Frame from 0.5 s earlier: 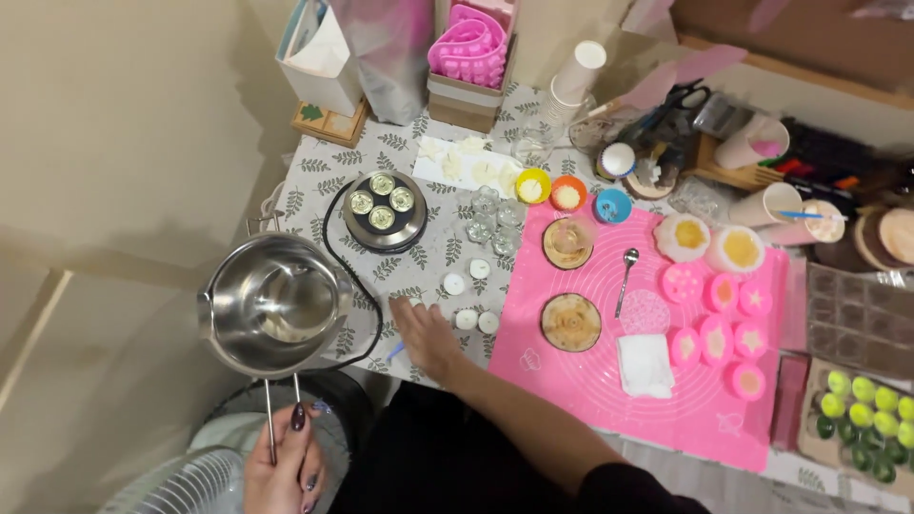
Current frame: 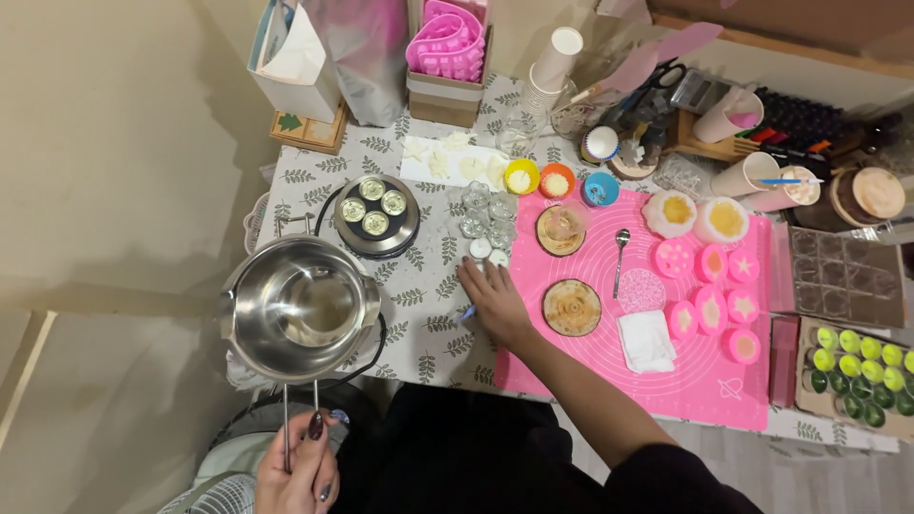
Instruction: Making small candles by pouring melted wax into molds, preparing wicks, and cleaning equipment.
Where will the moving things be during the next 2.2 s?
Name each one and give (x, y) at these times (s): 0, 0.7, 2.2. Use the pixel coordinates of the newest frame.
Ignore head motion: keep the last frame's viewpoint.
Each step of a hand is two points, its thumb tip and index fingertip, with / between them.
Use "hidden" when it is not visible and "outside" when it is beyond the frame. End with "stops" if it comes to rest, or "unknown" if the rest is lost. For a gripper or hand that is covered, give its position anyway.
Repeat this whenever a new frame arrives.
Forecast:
steel melting pot with handle: (301, 308) (252, 297) (421, 298)
thin blue stick: (468, 313) (580, 306) (508, 280)
left hand: (316, 427)/(333, 422) (267, 418)/(295, 411) (387, 363)/(408, 391)
right hand: (472, 309)/(461, 267) (555, 322)/(603, 302) (522, 286)/(512, 298)

